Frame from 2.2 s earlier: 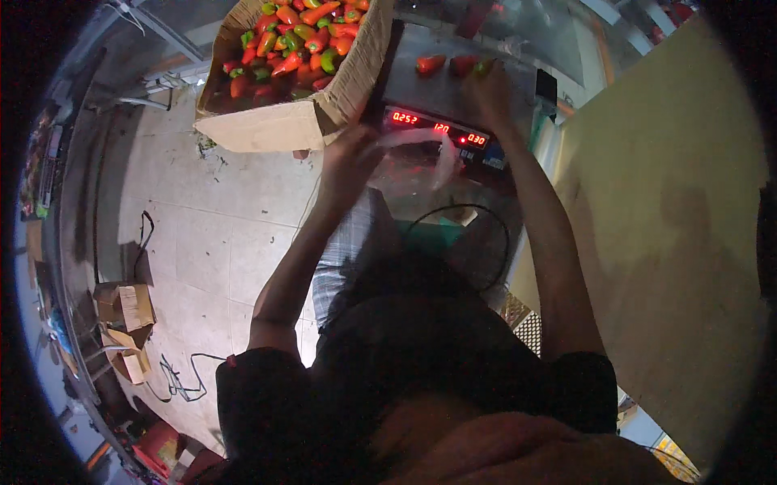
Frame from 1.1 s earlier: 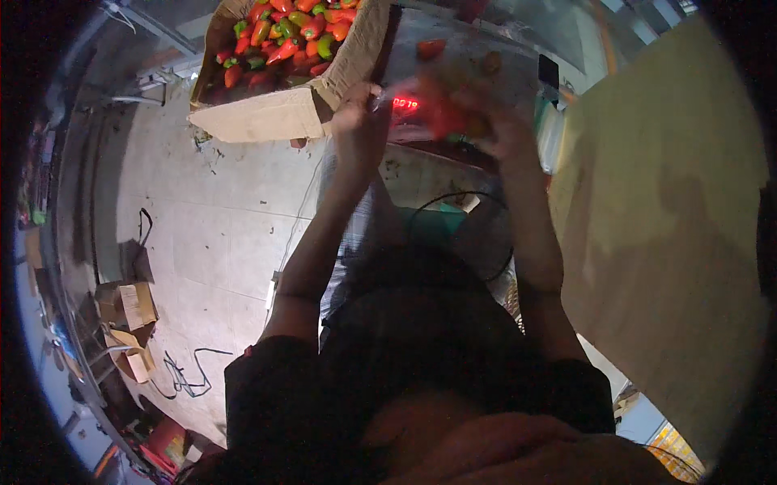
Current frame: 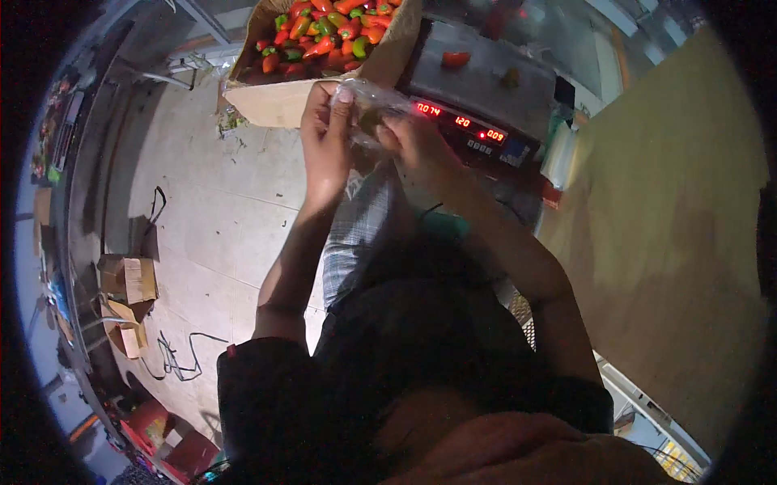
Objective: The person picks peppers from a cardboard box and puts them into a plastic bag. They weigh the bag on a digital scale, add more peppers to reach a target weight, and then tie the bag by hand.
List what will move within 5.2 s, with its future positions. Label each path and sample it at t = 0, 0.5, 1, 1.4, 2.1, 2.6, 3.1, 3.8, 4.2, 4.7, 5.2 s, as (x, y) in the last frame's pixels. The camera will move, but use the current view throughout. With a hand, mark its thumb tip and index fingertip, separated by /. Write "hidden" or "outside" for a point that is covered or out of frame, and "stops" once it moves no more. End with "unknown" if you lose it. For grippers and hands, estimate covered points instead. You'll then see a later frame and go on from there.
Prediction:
clear plastic bag: (374, 115) (342, 115) (418, 125) (413, 112) (442, 116) (444, 128) (418, 118) (422, 131) (416, 117) (403, 115) (396, 124)
small red pepper: (455, 59) (455, 59) (455, 59) (455, 56) (443, 125) hidden hidden hidden hidden hidden hidden
left hand: (347, 90)/(353, 101) (313, 67)/(319, 79) (397, 79)/(407, 87) (408, 64)/(412, 77) (441, 79)/(438, 75) (449, 100)/(450, 93) (417, 84)/(417, 93) (437, 90)/(443, 82) (425, 65)/(426, 78) (415, 58)/(414, 71) (407, 71)/(410, 82)
right hand: (380, 130)/(382, 128) (509, 78)/(518, 66) (484, 60)/(484, 40) (461, 61)/(458, 47) (440, 136)/(439, 115) (434, 132)/(431, 119) (409, 133)/(399, 115) (428, 111)/(425, 98) (413, 128)/(404, 105) (401, 124)/(397, 103) (368, 126)/(362, 114)

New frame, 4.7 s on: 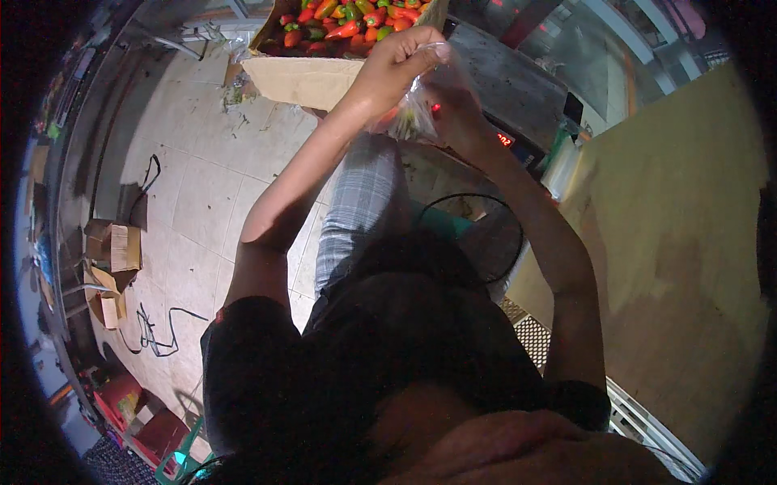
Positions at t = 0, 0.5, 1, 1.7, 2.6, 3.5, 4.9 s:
clear plastic bag: (422, 103) (414, 111) (414, 118) (485, 103) (471, 97) (449, 118) (479, 65)
left hand: (446, 50)/(442, 62) (435, 61)/(436, 72) (428, 104)/(444, 82) (428, 91)/(459, 7) (449, 117)/(456, 125) (443, 126)/(437, 137) (459, 30)/(446, 30)
right hand: (417, 113)/(417, 91) (384, 110)/(379, 98) (469, 102)/(466, 72) (444, 153)/(438, 127) (489, 71)/(491, 45) (576, 70)/(569, 56) (449, 89)/(438, 94)

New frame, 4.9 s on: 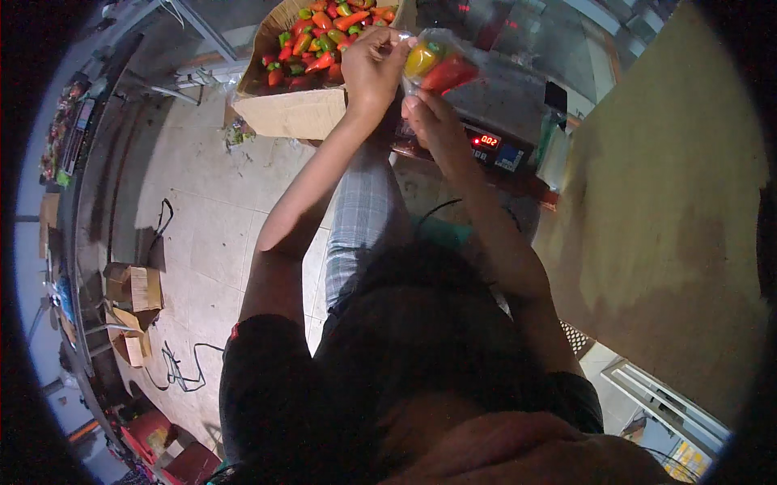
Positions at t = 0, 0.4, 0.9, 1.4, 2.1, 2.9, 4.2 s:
clear plastic bag: (437, 70) (435, 124) (457, 102) (496, 122) (461, 97) (428, 123) (473, 112)
left hand: (411, 43)/(400, 46) (431, 95)/(432, 84) (443, 76)/(448, 62) (462, 89)/(471, 75) (423, 72)/(421, 66) (410, 105)/(410, 98) (426, 67)/(433, 65)
right hand: (413, 99)/(406, 106) (485, 76)/(479, 66) (445, 119)/(426, 133) (452, 112)/(429, 111) (426, 113)/(410, 123) (439, 99)/(440, 86) (465, 75)/(444, 70)

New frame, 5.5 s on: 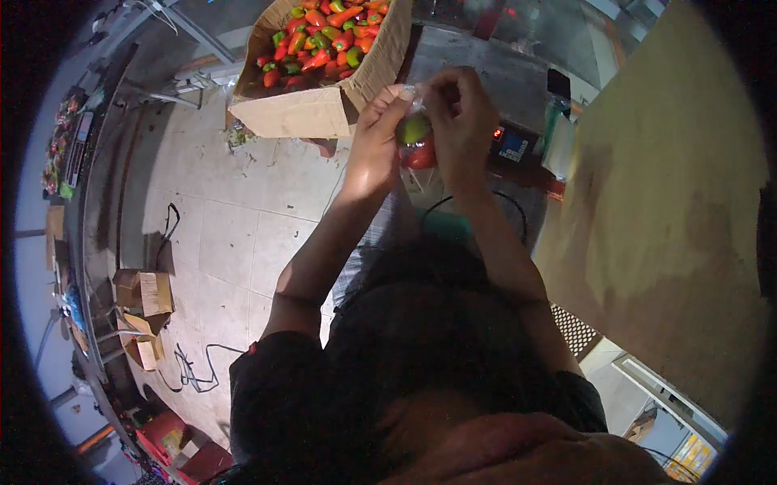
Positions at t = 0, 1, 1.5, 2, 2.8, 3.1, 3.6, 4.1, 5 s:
clear plastic bag: (416, 136) (410, 129) (418, 127) (420, 128) (422, 140) (428, 136) (424, 133) (413, 151) (398, 168)
left hand: (406, 89)/(420, 93) (405, 86)/(419, 88) (407, 84)/(419, 79) (407, 92)/(424, 83) (415, 98)/(415, 92) (413, 97)/(411, 91) (410, 113)/(418, 98) (404, 111)/(409, 97) (369, 113)/(374, 132)
right hand: (426, 91)/(436, 85) (422, 83)/(431, 79) (427, 74)/(439, 71) (429, 86)/(437, 77) (430, 94)/(439, 88) (438, 95)/(443, 84) (445, 94)/(453, 83) (424, 111)/(426, 101) (403, 138)/(399, 118)

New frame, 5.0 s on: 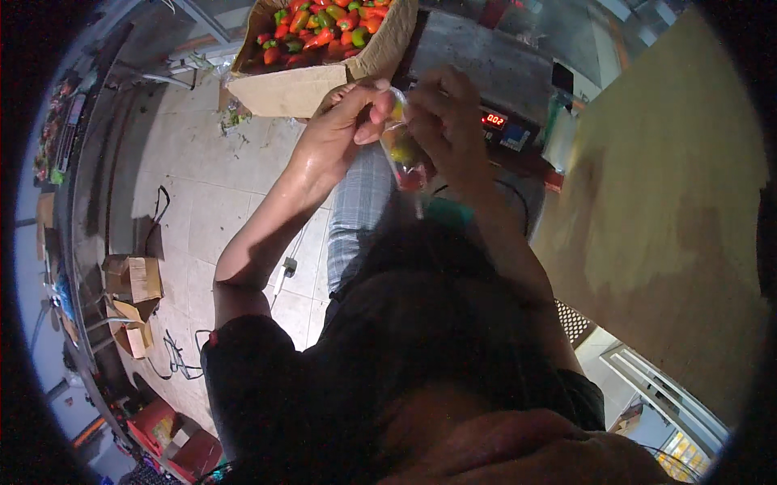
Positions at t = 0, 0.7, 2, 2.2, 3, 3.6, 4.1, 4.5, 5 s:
clear plastic bag: (406, 148) (430, 180) (535, 363) (521, 341) hidden hidden hidden hidden hidden
clear plastic bag: hidden hidden hidden hidden (563, 136) (481, 4) (436, 82) (463, 100) (465, 45)
left hand: (378, 90)/(382, 110) (412, 137)/(421, 136) (519, 141)/(518, 124) (556, 182)/(546, 157) (578, 132)/(577, 130) outside (422, 42)/(443, 54) (426, 25)/(450, 41) (362, 21)/(367, 17)
right hand: (411, 118)/(407, 97) (421, 153)/(422, 122) (544, 347)/(542, 346) (513, 330)/(510, 330) (512, 325)/(510, 331) (542, 311)/(538, 311) (442, 71)/(439, 49) (543, 87)/(545, 72) (583, 114)/(587, 103)

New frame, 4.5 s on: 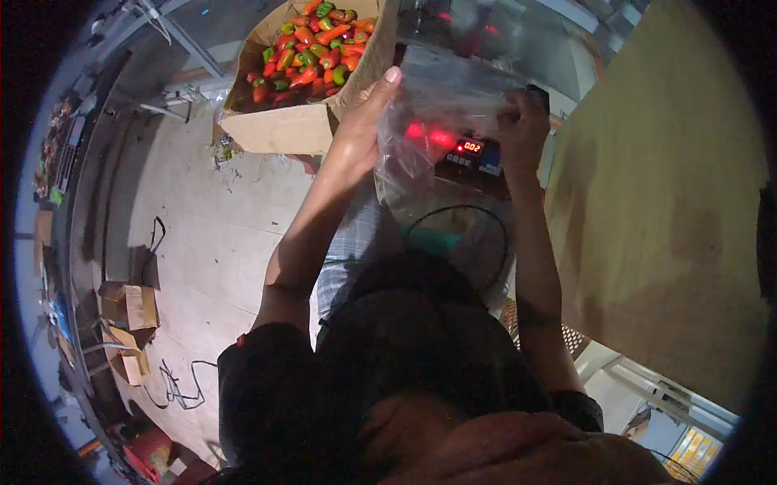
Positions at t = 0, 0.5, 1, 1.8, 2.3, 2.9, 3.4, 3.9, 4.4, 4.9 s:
clear plastic bag: (431, 131) (436, 77) (449, 108) (418, 98) (401, 105) (358, 115) (328, 128) (335, 195) (365, 172) (363, 184)
left hand: (390, 65)/(414, 77) (337, 63)/(342, 59) (423, 84)/(411, 94) (308, 44)/(335, 57) (295, 50)/(324, 53) (303, 96)/(312, 90) (290, 67)/(298, 70) (366, 163)/(364, 149) (354, 111)/(350, 104) (356, 135)/(357, 143)
right hand: (508, 110)/(509, 95) (558, 131)/(561, 120) (479, 100)/(467, 93) (551, 129)/(557, 119) (434, 125)/(447, 95) (376, 103)/(380, 105) (356, 157)/(354, 149) (372, 143)/(379, 140) (366, 122)/(375, 123) (370, 140)/(375, 144)

